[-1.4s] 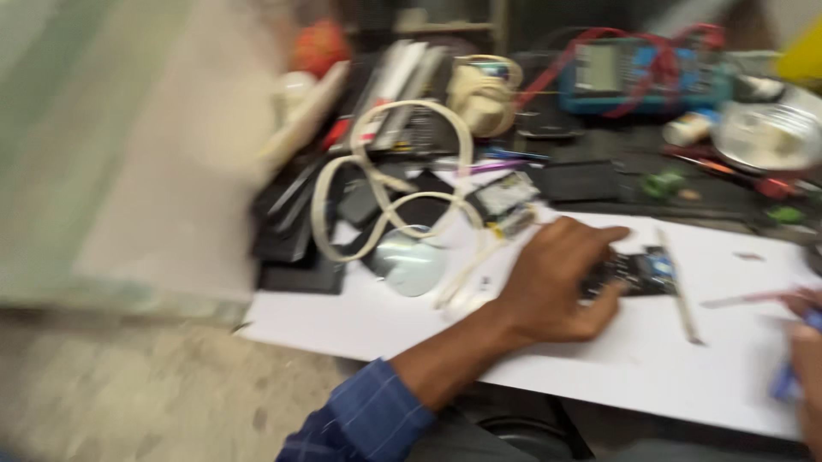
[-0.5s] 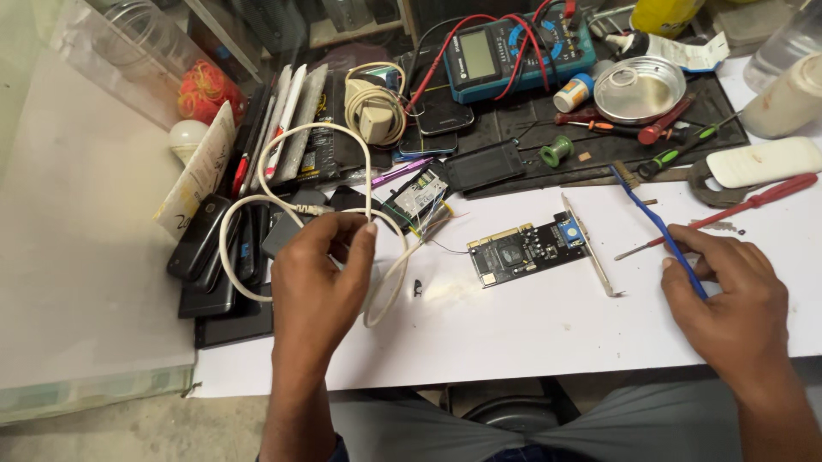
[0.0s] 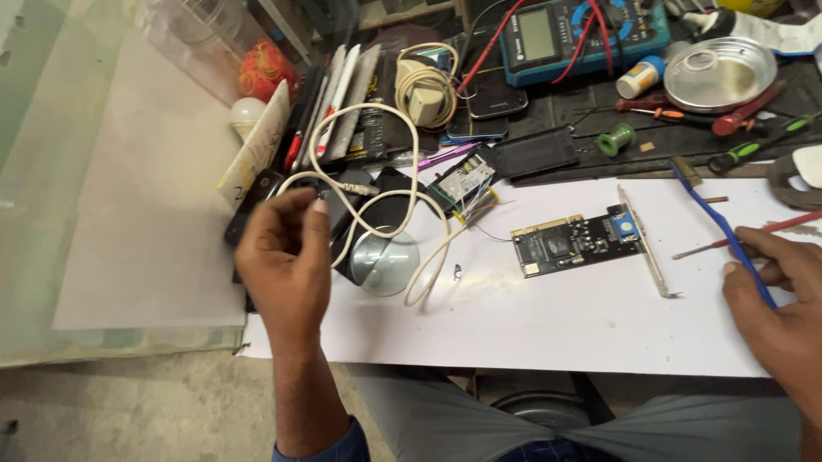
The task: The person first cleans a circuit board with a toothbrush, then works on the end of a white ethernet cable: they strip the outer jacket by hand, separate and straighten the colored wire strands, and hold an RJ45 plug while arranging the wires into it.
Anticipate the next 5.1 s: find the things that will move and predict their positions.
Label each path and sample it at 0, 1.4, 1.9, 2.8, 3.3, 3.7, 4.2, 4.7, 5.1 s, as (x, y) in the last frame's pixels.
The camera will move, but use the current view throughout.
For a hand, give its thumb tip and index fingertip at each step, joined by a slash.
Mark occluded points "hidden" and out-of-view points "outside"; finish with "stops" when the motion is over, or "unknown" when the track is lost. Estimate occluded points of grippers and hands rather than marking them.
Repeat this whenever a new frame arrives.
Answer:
blue toothbrush: (722, 228) (698, 224) (720, 255) stops
long white ethernet cable: (370, 199) (371, 199) (407, 245) (443, 276) (321, 233) (348, 216) (383, 240) (460, 277) (460, 267)
left hand: (319, 202)/(312, 195) (280, 135)/(293, 126) (476, 309)/(463, 272) (557, 361)/(557, 341) (261, 245)/(258, 224) (290, 215)/(285, 206) (413, 279)/(411, 261) (542, 359)/(546, 334) (555, 350)/(542, 326)
right hand: (730, 270)/(750, 239) (732, 266)/(752, 241) (778, 280)/(785, 266) (605, 355)/(594, 332) (584, 345)/(573, 319) (580, 349)/(568, 327) (586, 349)/(576, 325) (596, 357)/(584, 327) (616, 300)/(604, 296)

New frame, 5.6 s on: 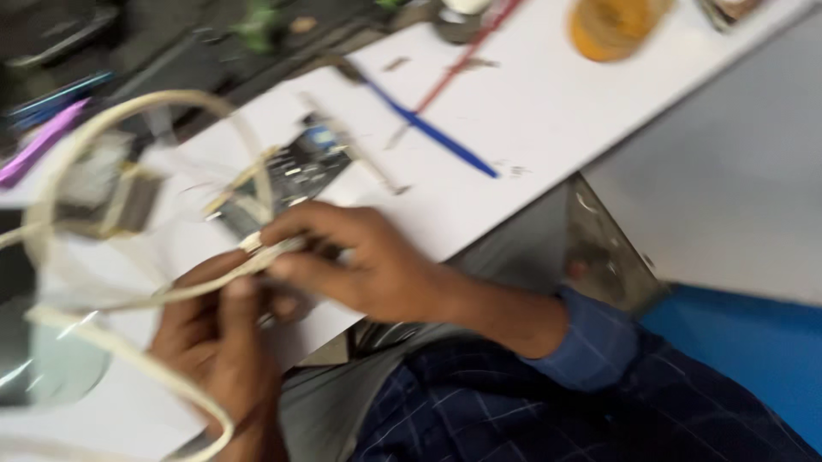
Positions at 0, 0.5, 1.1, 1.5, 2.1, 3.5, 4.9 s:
long white ethernet cable: (141, 269) (208, 213) (129, 252) (130, 243) (48, 256) outside outside
short white cable piece with RJ45 plug: hidden hidden outside outside outside (329, 263) (251, 262)
left hand: (245, 279)/(245, 259) (202, 302)/(207, 302) (251, 287)/(258, 288) (244, 285)/(251, 278) (59, 293)/(71, 289) (343, 263)/(334, 234) (285, 274)/(286, 238)
right hand: (286, 270)/(270, 245) (278, 300)/(275, 288) (283, 294)/(282, 277) (380, 253)/(369, 198) (659, 15)/(669, 3) (405, 252)/(393, 228) (498, 83)/(492, 63)

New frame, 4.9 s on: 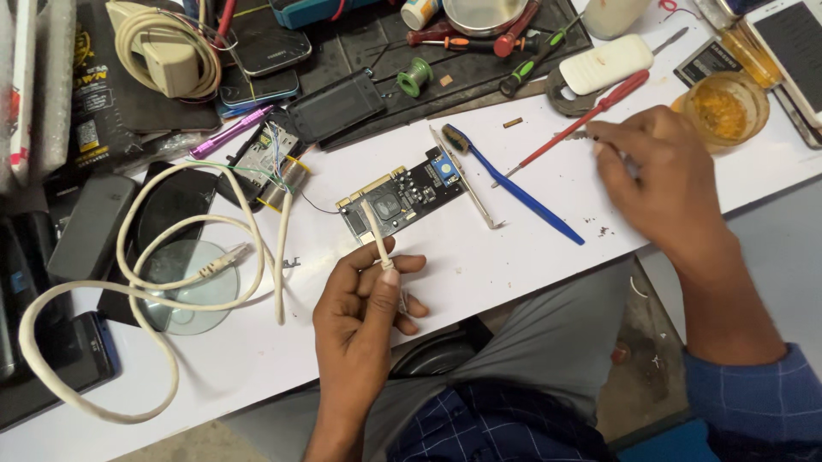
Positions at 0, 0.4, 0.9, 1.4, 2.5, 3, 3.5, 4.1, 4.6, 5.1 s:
short white cable piece with RJ45 plug: (384, 254) (370, 253) (366, 254) (366, 255) (410, 238) (415, 264) (408, 267) (390, 281) (415, 307) (408, 302)
small razor blade: (574, 135) (597, 200) (620, 246) (590, 145) (536, 212) (492, 216) (508, 219) (450, 232) (443, 234) (443, 234)
left hand: (387, 274)/(390, 245) (378, 272)/(380, 241) (378, 278)/(377, 248) (381, 279)/(376, 247) (414, 262)/(421, 242) (408, 272)/(438, 256) (413, 274)/(434, 267) (414, 293)/(418, 274) (445, 319)/(438, 300) (428, 311)/(426, 291)
right hand: (596, 153)/(593, 136) (609, 233)/(616, 201) (636, 246)/(637, 232) (607, 159)/(606, 151) (553, 207)/(554, 203) (500, 232)/(501, 207) (511, 232)/(505, 233) (478, 241)/(488, 221) (480, 301)/(467, 298) (492, 300)/(471, 309)

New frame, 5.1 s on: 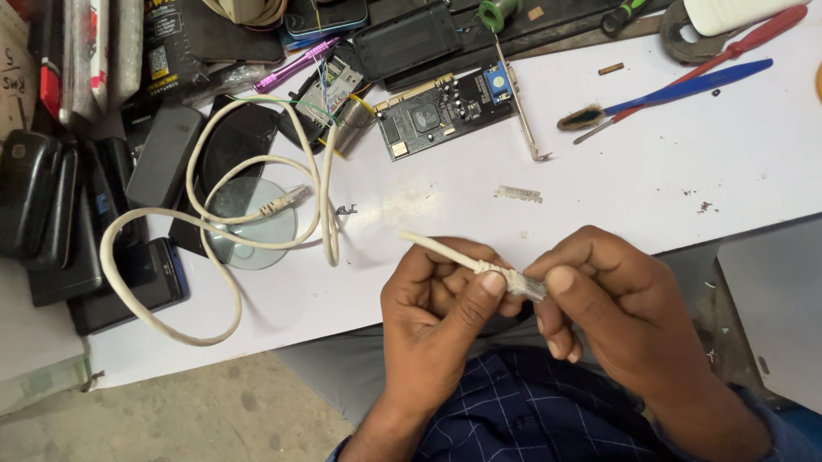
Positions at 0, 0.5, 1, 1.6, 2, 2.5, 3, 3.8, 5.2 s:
short white cable piece with RJ45 plug: (478, 264) (481, 271) (490, 268) (492, 261) (534, 297) (528, 271) (521, 259) (536, 260) (528, 285)
left hand: (490, 277)/(490, 254) (496, 274)/(497, 264) (506, 280)/(514, 272) (507, 264)/(448, 217) (534, 306)/(524, 278) (531, 277)/(520, 273) (514, 262)/(514, 265) (519, 271)/(522, 238) (525, 286)/(515, 316)
right hand: (561, 272)/(535, 279) (563, 292)/(537, 272) (549, 307)/(527, 316) (561, 287)/(536, 316) (593, 268)/(580, 340) (580, 249)/(584, 310) (571, 240)/(561, 293) (573, 229)/(543, 283) (536, 284)/(549, 286)

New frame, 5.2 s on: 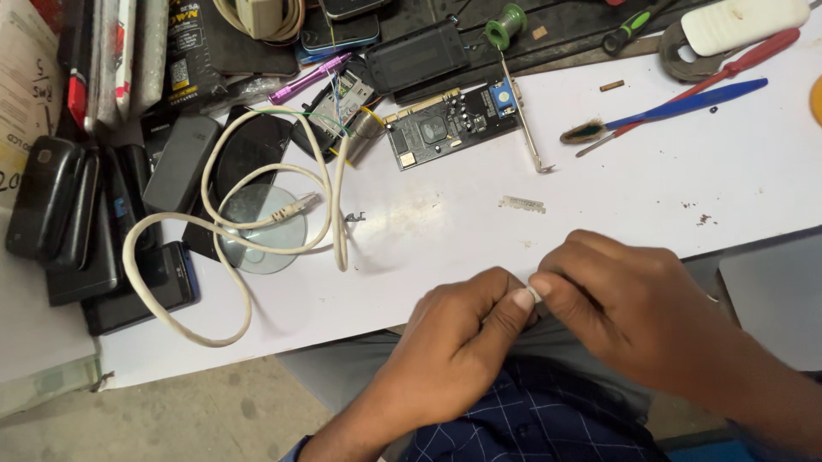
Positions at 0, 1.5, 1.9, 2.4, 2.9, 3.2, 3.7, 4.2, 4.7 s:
short white cable piece with RJ45 plug: (532, 294) (536, 323) (525, 311) (530, 303) (539, 295) (530, 297) (528, 319) (516, 308) (518, 309)
left hand: (530, 294)/(519, 323) (513, 311)/(528, 369) (495, 300)/(517, 357) (499, 289)/(513, 354) (522, 311)/(521, 307) (521, 317)/(514, 286) (540, 323)/(548, 334) (519, 322)/(522, 328) (519, 322)/(522, 324)
right hand: (540, 292)/(553, 295) (554, 288)/(561, 363) (551, 279)/(528, 354) (563, 274)/(563, 345) (611, 270)/(545, 325) (578, 276)/(551, 328) (595, 291)/(564, 338) (594, 289)/(545, 308) (570, 314)/(545, 281)

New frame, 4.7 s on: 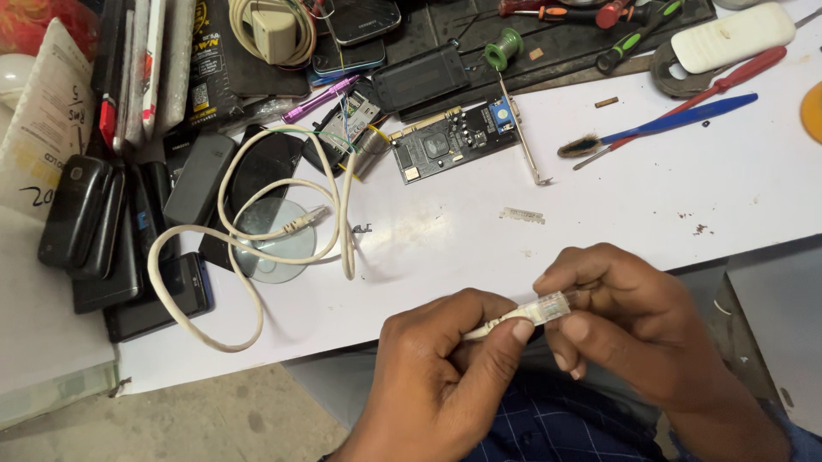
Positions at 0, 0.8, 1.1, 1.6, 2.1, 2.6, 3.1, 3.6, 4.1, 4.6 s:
short white cable piece with RJ45 plug: (519, 316) (525, 313) (530, 314) (533, 311) (534, 334) (525, 296) (498, 273) (420, 254) (429, 242) (456, 239)
small razor blade: (521, 216) (521, 216) (521, 216) (521, 216) (521, 216) (521, 216) (521, 216) (521, 216) (519, 264) (575, 270)
left hand: (520, 327)/(523, 330) (542, 332)/(530, 302) (532, 333)/(521, 299) (535, 326)/(531, 312) (523, 341)/(531, 355) (492, 284)/(519, 299) (495, 278)/(510, 261) (428, 265)/(445, 238) (426, 251)/(438, 228) (459, 259)/(455, 235)
right hand: (570, 320)/(545, 289) (567, 322)/(560, 291) (566, 318)/(558, 286) (577, 312)/(554, 306) (576, 294)/(551, 336) (580, 258)/(555, 305) (559, 280)/(532, 284) (557, 237)/(558, 209) (546, 314)/(540, 267) (594, 270)/(597, 259)

